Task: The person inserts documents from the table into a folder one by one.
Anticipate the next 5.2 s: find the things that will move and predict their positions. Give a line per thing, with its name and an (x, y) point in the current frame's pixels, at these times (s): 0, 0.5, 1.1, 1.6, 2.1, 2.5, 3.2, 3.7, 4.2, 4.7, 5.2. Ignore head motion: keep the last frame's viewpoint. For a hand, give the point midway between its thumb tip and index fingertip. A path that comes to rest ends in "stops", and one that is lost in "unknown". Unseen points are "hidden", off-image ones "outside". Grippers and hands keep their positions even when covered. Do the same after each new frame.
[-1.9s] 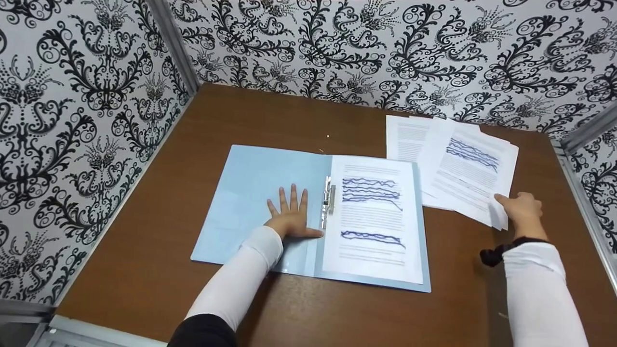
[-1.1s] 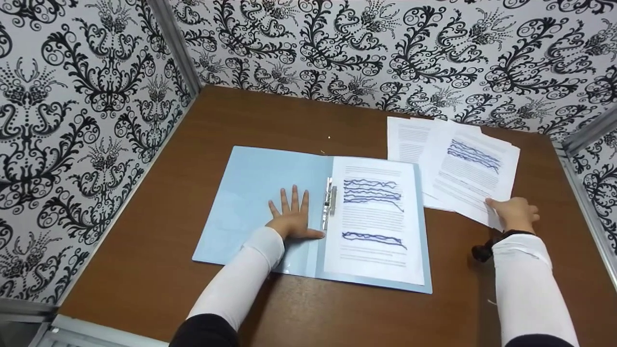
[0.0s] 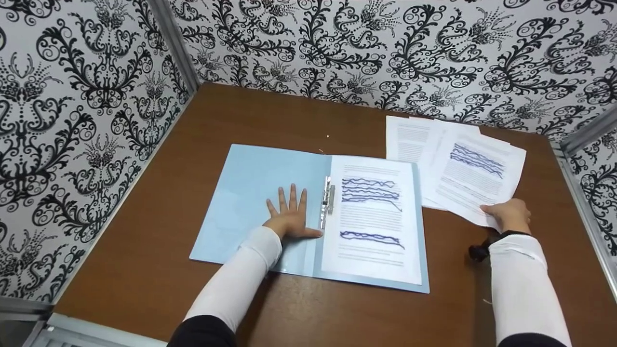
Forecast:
printed sheet with one block of blue scribbles: (475, 177) (477, 181) (481, 184) (478, 184) (483, 172) (489, 160) (402, 196) (385, 210) (376, 217) stops
right hand: (500, 212) (509, 216) (512, 220) (520, 223) unknown

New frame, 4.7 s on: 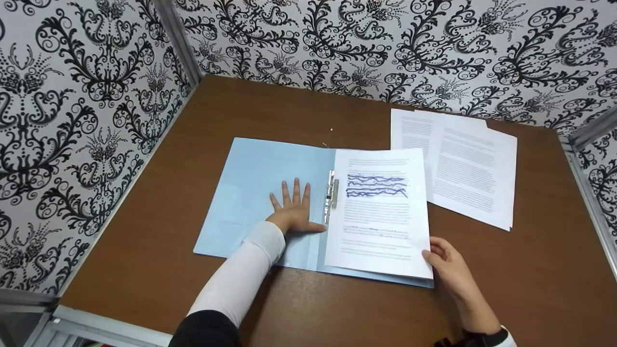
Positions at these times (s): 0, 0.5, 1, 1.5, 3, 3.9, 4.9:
plain printed text sheet: (469, 173) (469, 173) (469, 173) (469, 173) (469, 173) (478, 168) (484, 169)
right hand: (425, 248) (426, 246) (427, 248) (427, 248) (496, 205) (507, 213) (507, 213)

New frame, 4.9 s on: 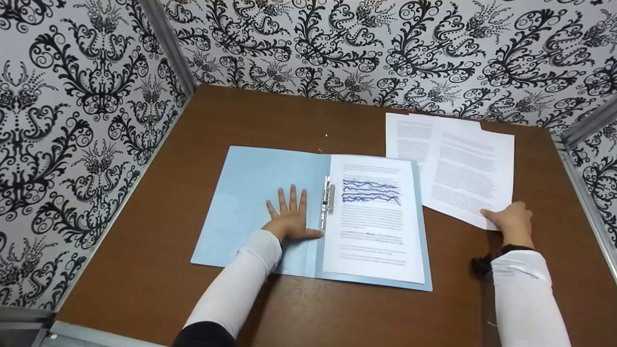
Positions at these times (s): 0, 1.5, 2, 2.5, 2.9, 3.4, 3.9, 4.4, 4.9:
plain printed text sheet: (468, 174) hidden hidden hidden (416, 185) (394, 205) (385, 211) (377, 213) (374, 215)

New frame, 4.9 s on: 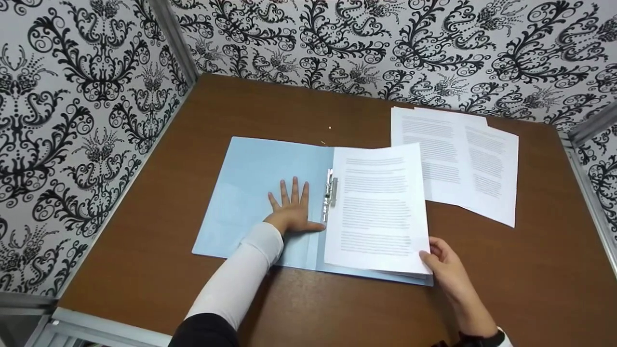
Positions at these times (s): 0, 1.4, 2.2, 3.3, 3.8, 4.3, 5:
right hand: (423, 248) (424, 251) (427, 252) (486, 180) (469, 182) stops

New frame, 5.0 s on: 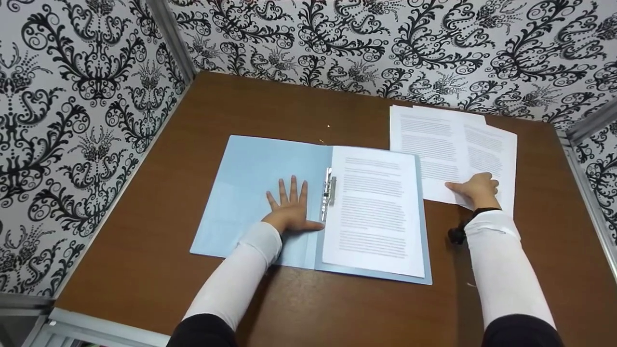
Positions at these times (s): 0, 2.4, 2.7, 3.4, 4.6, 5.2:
plain printed text sheet: (431, 158) (513, 156) (540, 144) (433, 177) (378, 205) (376, 205)
right hand: (469, 183) (558, 205) (569, 207) (473, 228) (427, 244) (425, 243)

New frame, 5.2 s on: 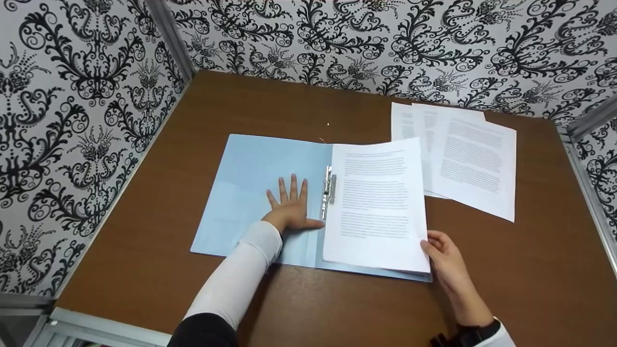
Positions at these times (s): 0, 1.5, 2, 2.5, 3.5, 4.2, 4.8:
right hand: (426, 240) (426, 238) (426, 242) (425, 244) (477, 200) (509, 197) (505, 202)

